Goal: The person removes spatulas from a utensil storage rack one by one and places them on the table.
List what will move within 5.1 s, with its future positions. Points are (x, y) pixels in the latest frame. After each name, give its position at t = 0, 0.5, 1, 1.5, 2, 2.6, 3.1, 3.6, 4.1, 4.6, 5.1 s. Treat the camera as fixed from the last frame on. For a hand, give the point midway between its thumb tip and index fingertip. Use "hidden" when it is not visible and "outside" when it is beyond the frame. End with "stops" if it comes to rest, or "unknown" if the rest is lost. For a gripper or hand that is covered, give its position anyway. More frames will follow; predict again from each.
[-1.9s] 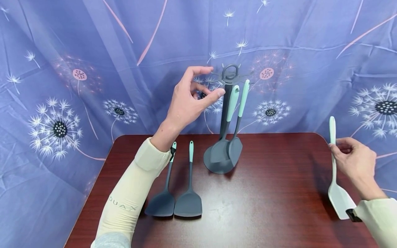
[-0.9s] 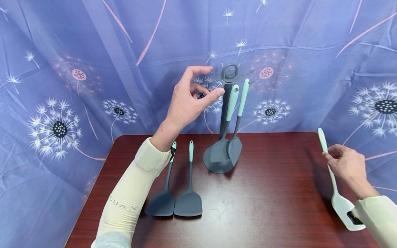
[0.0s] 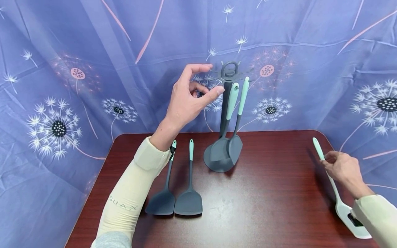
right hand: (326, 161) (325, 164) (324, 167) (325, 168) (324, 169) (324, 168) (324, 167) (324, 157) (320, 147) (309, 137) (300, 130)

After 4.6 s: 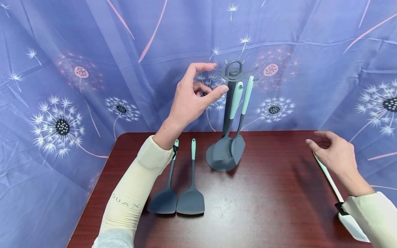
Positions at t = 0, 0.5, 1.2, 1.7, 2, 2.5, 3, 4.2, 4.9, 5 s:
right hand: (313, 137) (304, 130) (287, 121) (280, 116) (275, 114) (264, 109) (254, 106) (245, 102) stops

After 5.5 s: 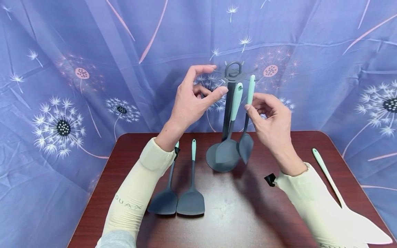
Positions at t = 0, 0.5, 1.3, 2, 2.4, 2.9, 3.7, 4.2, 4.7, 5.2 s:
gray spatula with mint handle: (246, 123) (249, 123) (254, 124) (266, 129) (273, 133) (280, 139) (292, 150) (297, 159) (303, 169) (308, 177)
right hand: (249, 100) (252, 100) (258, 101) (271, 105) (278, 106) (283, 111) (292, 118) (296, 126) (299, 137) (303, 145)

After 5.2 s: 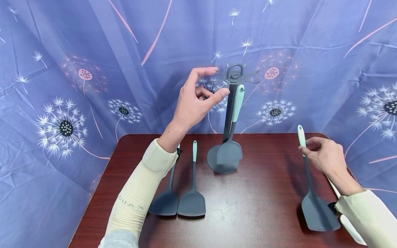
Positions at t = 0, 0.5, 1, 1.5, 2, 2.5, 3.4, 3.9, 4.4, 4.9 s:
gray spatula with mint handle: (309, 179) (310, 184) (310, 188) (311, 191) (311, 191) (311, 193) stops
right hand: (304, 146) (302, 152) (303, 156) (301, 159) (301, 160) (301, 162) (301, 165) stops

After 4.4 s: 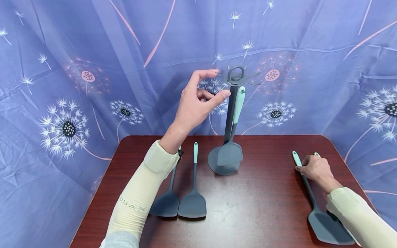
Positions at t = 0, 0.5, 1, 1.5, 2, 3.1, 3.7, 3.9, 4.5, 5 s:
gray spatula with mint handle: (311, 196) (311, 196) (298, 163) stops
right hand: (303, 168) (303, 168) (304, 163) (296, 151) (283, 133) (261, 120) (249, 117) (247, 115) (238, 111) (238, 112)

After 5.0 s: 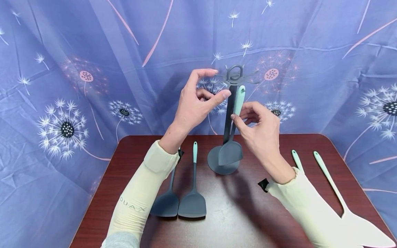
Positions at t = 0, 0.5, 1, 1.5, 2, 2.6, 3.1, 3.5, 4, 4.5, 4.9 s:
gray spatula with mint handle: (233, 130) (234, 130) (235, 129) (237, 130) (240, 130) (249, 133) (259, 136) (264, 141) (270, 148) (272, 154) (275, 160)
right hand: (237, 112) (236, 111) (237, 112) (238, 112) (244, 113) (254, 115) (263, 117) (268, 118) (273, 123) (274, 128) (275, 133)

